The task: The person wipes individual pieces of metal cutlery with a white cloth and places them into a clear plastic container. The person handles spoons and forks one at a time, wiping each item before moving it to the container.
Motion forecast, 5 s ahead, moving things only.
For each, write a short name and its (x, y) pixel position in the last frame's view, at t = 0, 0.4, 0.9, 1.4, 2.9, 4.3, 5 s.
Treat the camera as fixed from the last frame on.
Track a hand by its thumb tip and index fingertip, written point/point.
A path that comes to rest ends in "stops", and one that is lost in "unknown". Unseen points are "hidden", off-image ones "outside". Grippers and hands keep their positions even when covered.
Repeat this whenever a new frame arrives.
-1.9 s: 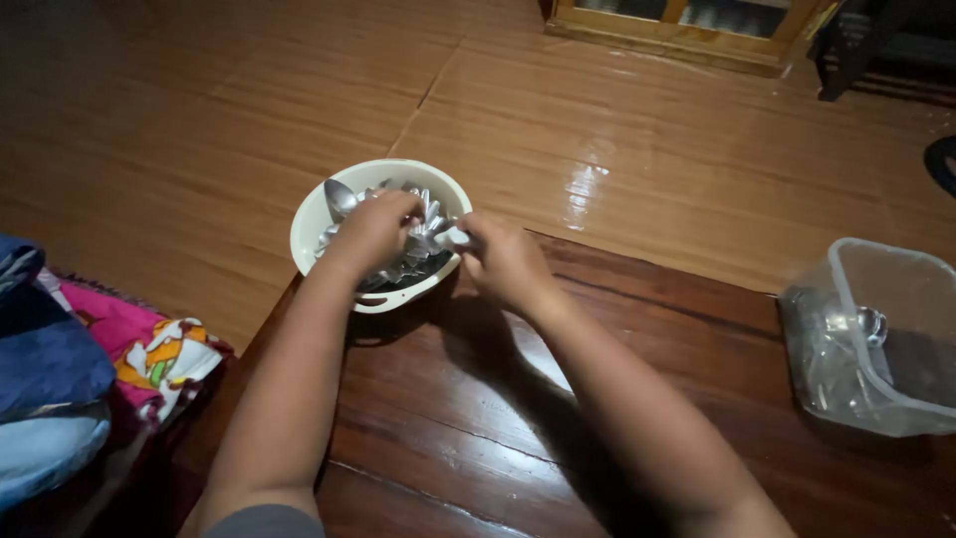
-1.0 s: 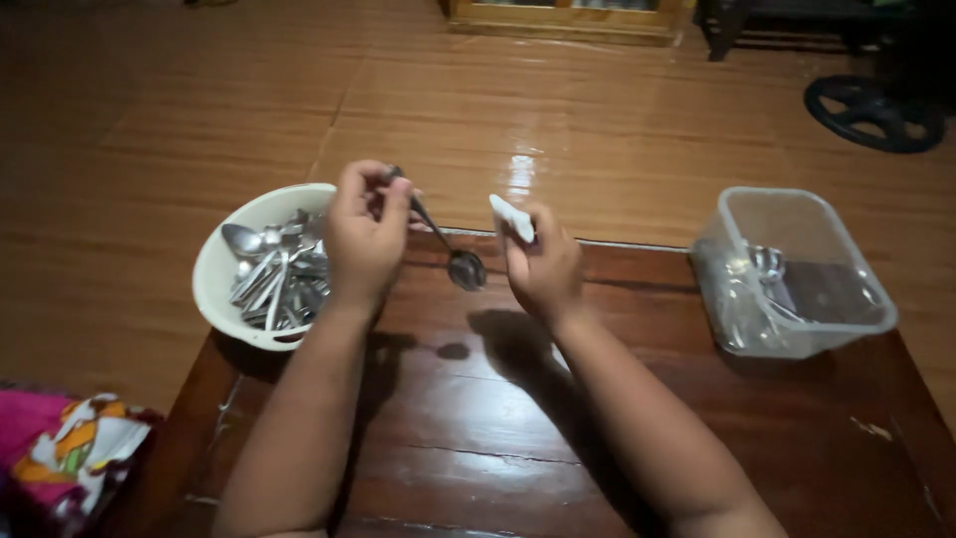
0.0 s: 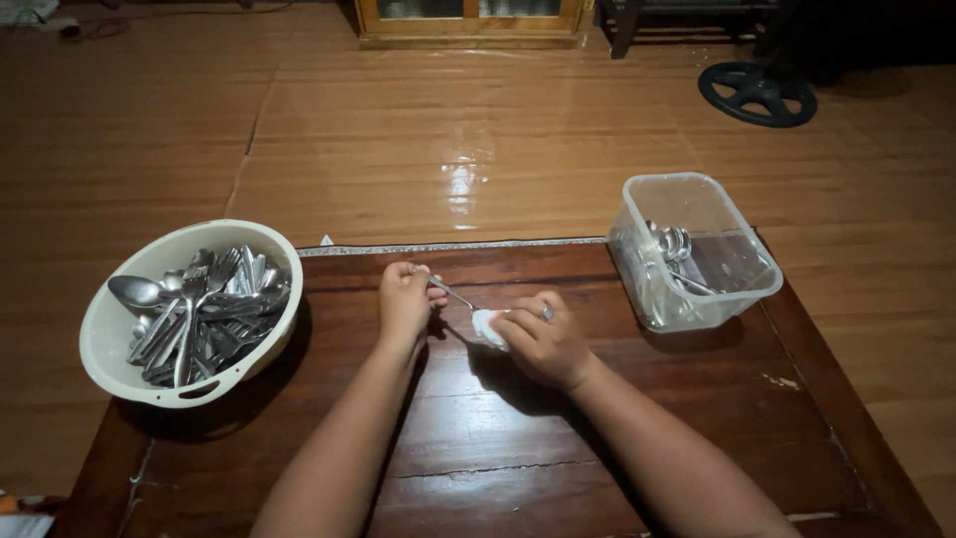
small metal spoon: (460, 299) (460, 295) (458, 292) (482, 289) (494, 323) (484, 331) (487, 320)
white cloth: (490, 326) (487, 314) (489, 312) (522, 302) (497, 286) (486, 296) (490, 285)
left hand: (422, 268)/(416, 269) (422, 271)/(416, 270) (421, 270)/(415, 266) (434, 268)/(425, 265) (491, 330)/(504, 337) (481, 328)/(492, 339) (479, 326)/(492, 337)
right hand: (498, 337)/(492, 323) (498, 323)/(485, 311) (497, 324)/(486, 317) (531, 301)/(518, 298) (501, 312)/(490, 288) (508, 322)/(479, 297) (512, 309)/(488, 280)

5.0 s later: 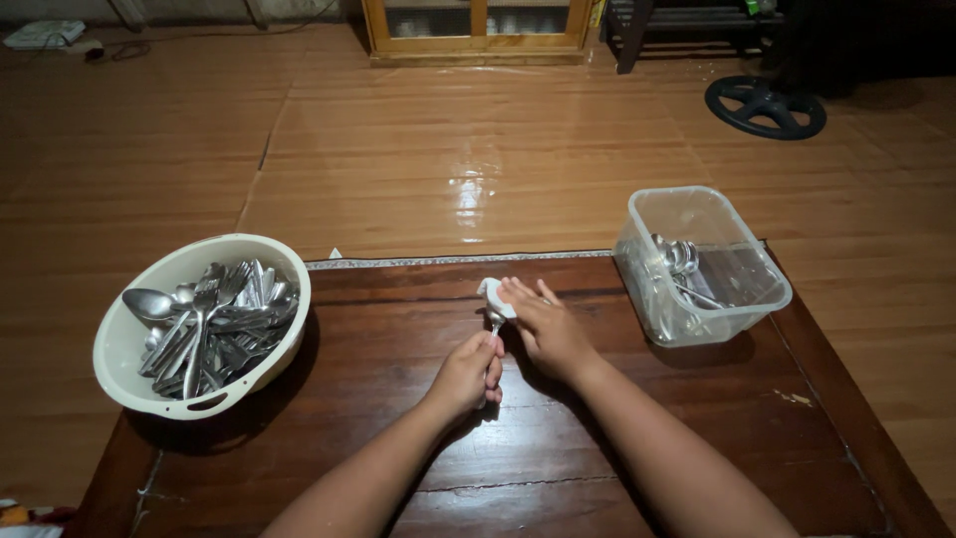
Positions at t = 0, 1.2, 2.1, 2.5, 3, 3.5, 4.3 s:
right hand: (519, 321)/(496, 293) (523, 312)/(499, 283) (514, 324)/(494, 304) (517, 323)/(496, 305) (517, 331)/(490, 319) (524, 318)/(500, 294) (524, 321)/(496, 295)

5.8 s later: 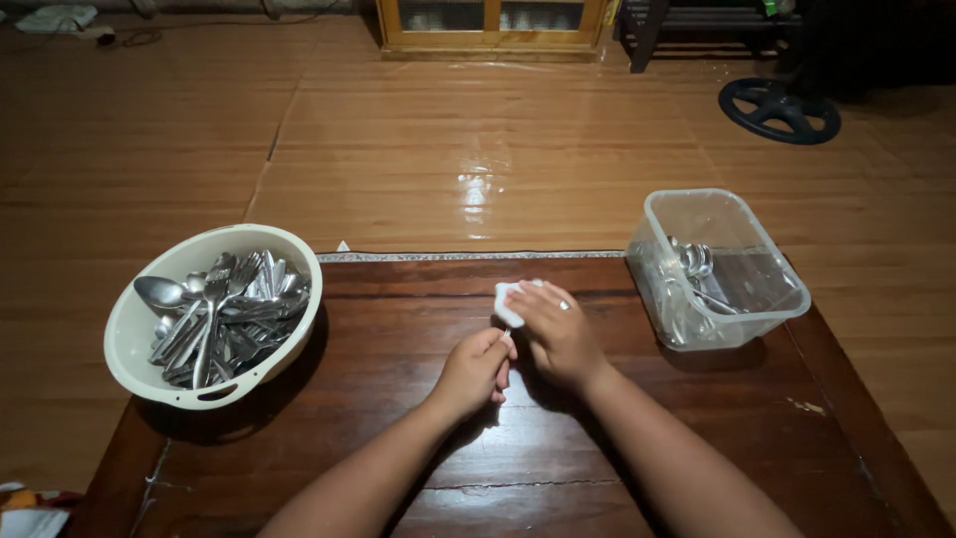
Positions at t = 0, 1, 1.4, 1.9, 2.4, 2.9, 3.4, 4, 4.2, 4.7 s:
white cloth: (511, 302) (513, 297) (517, 296) (530, 294) (568, 279) (518, 305) (517, 298) (548, 273) (551, 274) (517, 287)
right hand: (527, 324)/(505, 303) (528, 312)/(510, 298) (530, 313)/(512, 299) (556, 285)/(539, 279) (591, 267)/(590, 256) (537, 306)/(514, 292) (533, 313)/(506, 303) (572, 296)/(549, 261) (579, 301)/(557, 263) (525, 325)/(503, 303)

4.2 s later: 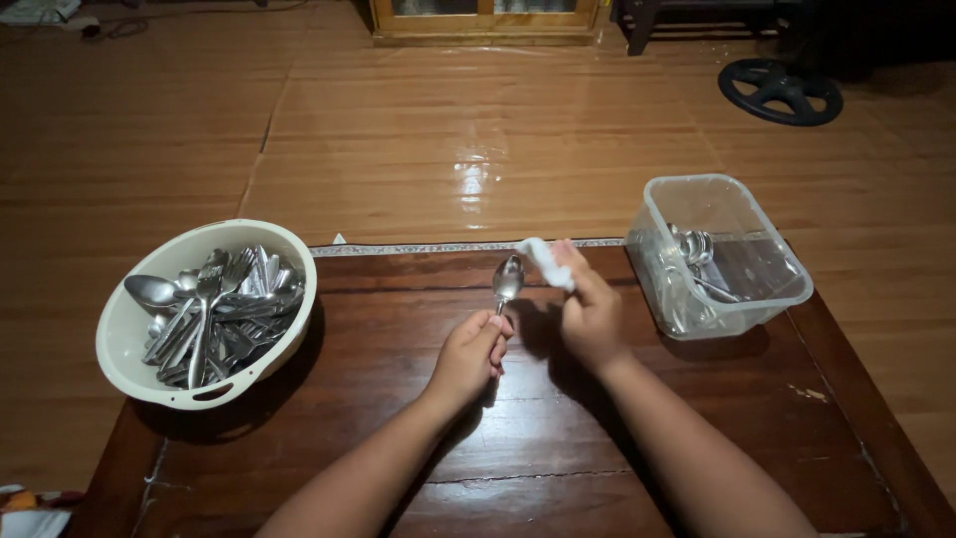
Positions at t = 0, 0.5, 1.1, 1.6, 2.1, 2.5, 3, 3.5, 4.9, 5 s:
small metal spoon: (499, 308) (498, 322) (501, 315) (498, 322) (501, 320) (497, 327) (504, 320) (497, 328) (500, 318) (500, 319)
white cloth: (547, 263) (513, 277) (521, 273) (513, 280) (516, 278) (511, 283) (517, 281) stops
right hand: (575, 289)/(552, 251) (521, 315)/(498, 293) (536, 313)/(511, 279) (521, 316)/(502, 291) (533, 308)/(508, 282) (523, 314)/(494, 294) (530, 301)/(506, 282) (536, 316)/(502, 293) (528, 303)/(507, 286) (530, 299)/(509, 281)

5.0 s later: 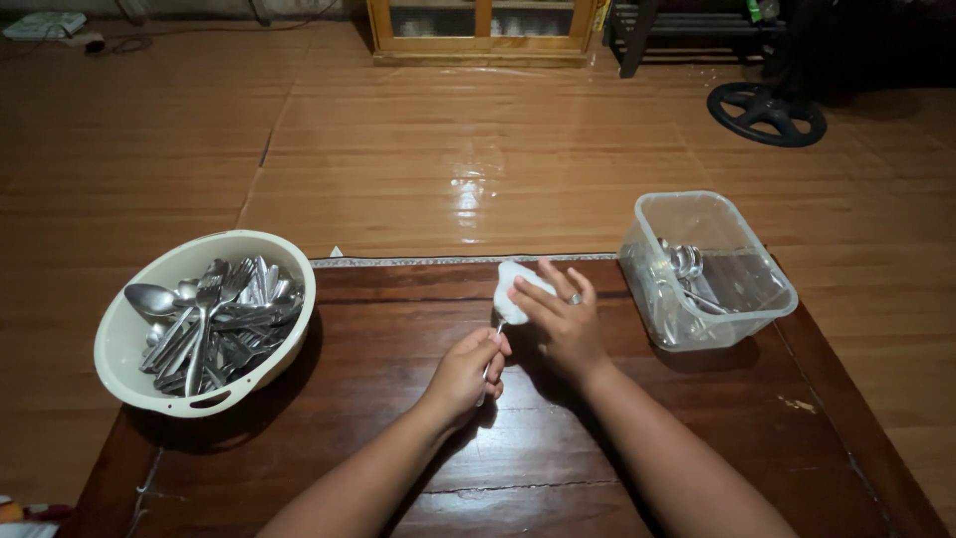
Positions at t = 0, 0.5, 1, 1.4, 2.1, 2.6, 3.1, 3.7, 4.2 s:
right hand: (527, 310)/(507, 293) (511, 322)/(494, 306) (523, 311)/(508, 291) (523, 310)/(505, 295) (534, 317)/(506, 293) (524, 325)/(493, 308) (534, 321)/(499, 301) (521, 320)/(497, 307) (516, 333)/(492, 314)

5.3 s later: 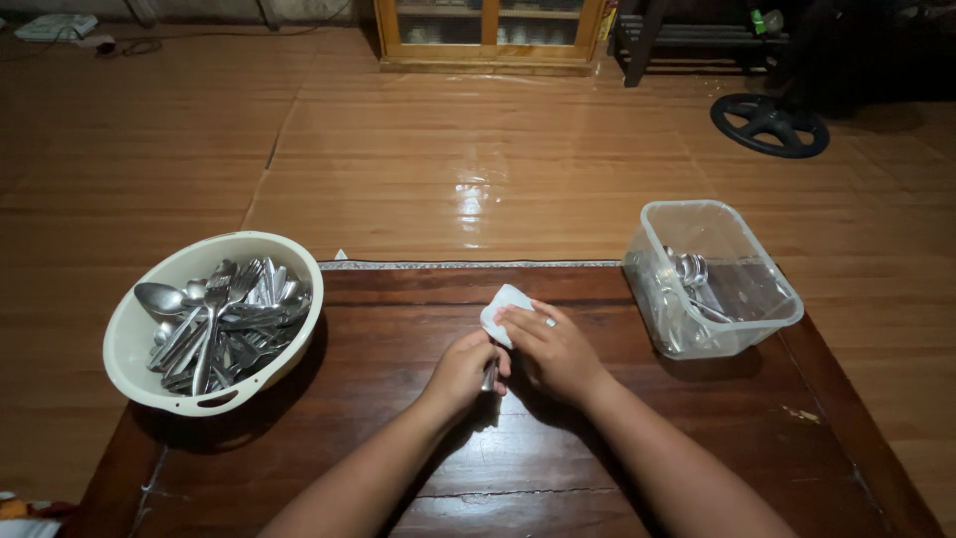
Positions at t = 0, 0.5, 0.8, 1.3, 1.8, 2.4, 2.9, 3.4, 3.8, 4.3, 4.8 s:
small metal spoon: (493, 366) (500, 368) (524, 325) (535, 303) (540, 309) (545, 320) (542, 325) (539, 330) stops
white cloth: (505, 312) (511, 320) (525, 318) (535, 317) (543, 312) (553, 311) (551, 311) (548, 316) (538, 324) stops
left hand: (496, 353)/(506, 348) (505, 353)/(511, 359) (498, 333)/(509, 338) (517, 357)/(514, 343) (516, 356)/(518, 346) (525, 366)/(527, 357) (528, 371)/(530, 363) (524, 364)/(536, 375) stops
right hand: (518, 343)/(494, 322) (512, 342)/(506, 327) (527, 334)/(528, 320) (527, 315)/(531, 305) (536, 305)/(543, 294) (561, 288)/(559, 291) (550, 292)/(556, 289) (552, 296)/(553, 297) (554, 297)/(543, 301) stops

